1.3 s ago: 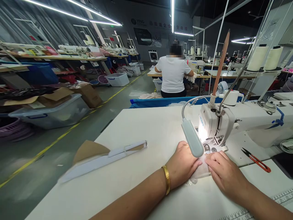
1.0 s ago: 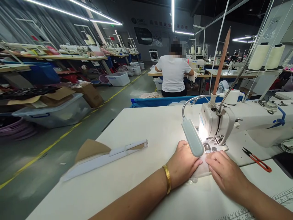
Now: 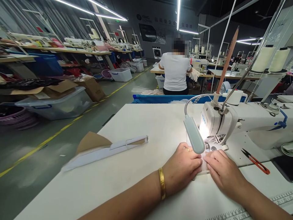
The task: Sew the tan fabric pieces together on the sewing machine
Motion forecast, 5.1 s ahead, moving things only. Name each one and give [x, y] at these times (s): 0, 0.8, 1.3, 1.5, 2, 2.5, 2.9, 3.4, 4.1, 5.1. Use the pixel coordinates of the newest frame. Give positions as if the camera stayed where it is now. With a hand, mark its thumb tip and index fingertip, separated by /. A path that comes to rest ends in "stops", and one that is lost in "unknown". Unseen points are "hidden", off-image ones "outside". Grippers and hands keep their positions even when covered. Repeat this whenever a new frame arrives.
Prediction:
sheer pale fabric piece: [204, 163] [204, 161] [204, 161] [203, 161] [203, 160] [203, 160] [204, 158] [204, 158] [203, 155] [202, 150]
left hand: [199, 165]/[200, 169] [199, 165]/[198, 174] [196, 164]/[198, 173] [196, 163]/[197, 171] [200, 170]/[199, 178] unknown
right hand: [211, 163]/[206, 169] [214, 166]/[206, 169] [214, 169]/[211, 176] [214, 168]/[207, 172] [214, 169]/[203, 171] [212, 164]/[204, 165] [214, 163]/[207, 165] [214, 168]/[205, 171] [213, 163]/[204, 164] [215, 158]/[210, 150]

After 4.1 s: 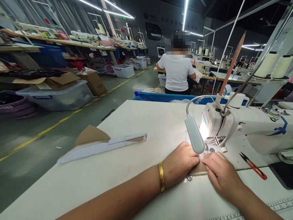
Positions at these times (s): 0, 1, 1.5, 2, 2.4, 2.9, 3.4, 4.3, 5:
sheer pale fabric piece: [201, 156] [200, 151] [192, 127] hidden hidden hidden hidden hidden hidden
sheer pale fabric piece: hidden hidden hidden hidden [158, 169] [156, 171] [158, 176] [185, 169] [206, 163]
left hand: [196, 161]/[193, 169] [197, 151]/[196, 156] [192, 131]/[191, 131] [161, 167]/[153, 162] [152, 165]/[151, 173] [150, 165]/[151, 173] [156, 172]/[152, 175] [167, 164]/[171, 165] [194, 167]/[194, 168]
right hand: [210, 165]/[201, 165] [213, 160]/[208, 152] [212, 161]/[206, 157] [211, 166]/[206, 160] [207, 172]/[202, 169] [157, 166]/[163, 158] [161, 162]/[164, 158] [193, 167]/[192, 155] [213, 162]/[212, 161]

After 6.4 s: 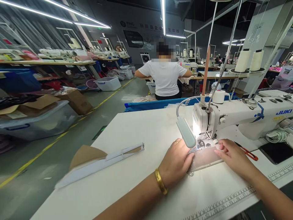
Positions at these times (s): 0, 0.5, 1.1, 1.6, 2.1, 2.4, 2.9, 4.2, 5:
sheer pale fabric piece: [204, 158] [215, 181] [204, 155] [195, 161] [194, 160] [196, 160] [197, 160] stops
left hand: [191, 153]/[194, 154] [222, 197]/[207, 208] [197, 154]/[191, 163] [199, 158]/[192, 160] [189, 155]/[187, 154] [190, 152]/[194, 153] [192, 153]/[197, 155] [197, 162]/[203, 164] [196, 158]/[195, 156]
right hand: [216, 149]/[217, 148] [222, 181]/[203, 164] [209, 151]/[214, 153] [212, 175]/[208, 173] [206, 189]/[205, 193] [206, 187]/[208, 195] [207, 184]/[209, 194] [207, 187]/[211, 195] [207, 159]/[202, 163]

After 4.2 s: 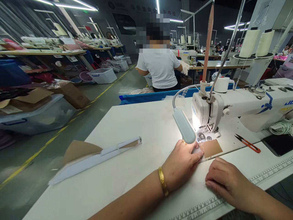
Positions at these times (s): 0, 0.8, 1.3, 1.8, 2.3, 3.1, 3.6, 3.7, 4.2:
left hand: [197, 156]/[204, 157] [196, 151]/[195, 149] [196, 149]/[195, 148] [196, 149]/[195, 149] [194, 151]/[196, 153] [196, 153]/[197, 156] [196, 154]/[197, 161] [197, 153]/[198, 160] [196, 147]/[197, 152]
right hand: [208, 180]/[211, 188] [207, 152]/[202, 156] [208, 152]/[200, 153] [207, 152]/[200, 154] [207, 152]/[203, 157] [207, 151]/[204, 158] [208, 153]/[201, 157] [208, 153]/[201, 156] [207, 149]/[202, 152]

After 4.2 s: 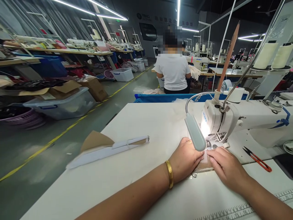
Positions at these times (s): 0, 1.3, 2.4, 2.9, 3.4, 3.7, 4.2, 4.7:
sheer pale fabric piece: [205, 156] [204, 152] [190, 122] hidden hidden hidden hidden hidden
sheer pale fabric piece: hidden hidden hidden [161, 175] [189, 171] [205, 164] [211, 159] [209, 160]
left hand: [202, 154]/[202, 159] [200, 151]/[199, 161] [189, 125]/[188, 126] [161, 170]/[152, 175] [181, 189]/[182, 199] [193, 159]/[196, 158] [199, 162]/[198, 160] [199, 153]/[193, 160]
right hand: [213, 158]/[207, 160] [213, 157]/[204, 155] [215, 155]/[210, 153] [214, 159]/[210, 156] [197, 168]/[193, 158] [217, 171]/[213, 157] [220, 155]/[216, 154] [223, 150]/[228, 160]

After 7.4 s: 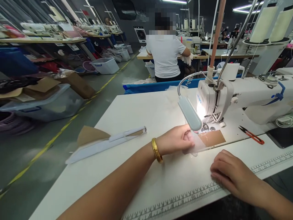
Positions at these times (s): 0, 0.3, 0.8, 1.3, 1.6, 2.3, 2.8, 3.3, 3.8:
left hand: [196, 145]/[197, 135] [197, 136]/[196, 136] [195, 134]/[195, 136] [198, 140]/[204, 143] [198, 141]/[203, 145] [199, 142]/[203, 145] [201, 143]/[201, 140] [200, 139]/[198, 137] [199, 139]/[199, 137]
right hand: [213, 173]/[214, 177] [213, 171]/[215, 177] [207, 168]/[209, 175] [208, 169]/[208, 174] [207, 169]/[208, 175] [209, 165]/[209, 170] [209, 148]/[206, 150] [208, 142]/[202, 140] [209, 142]/[202, 141]

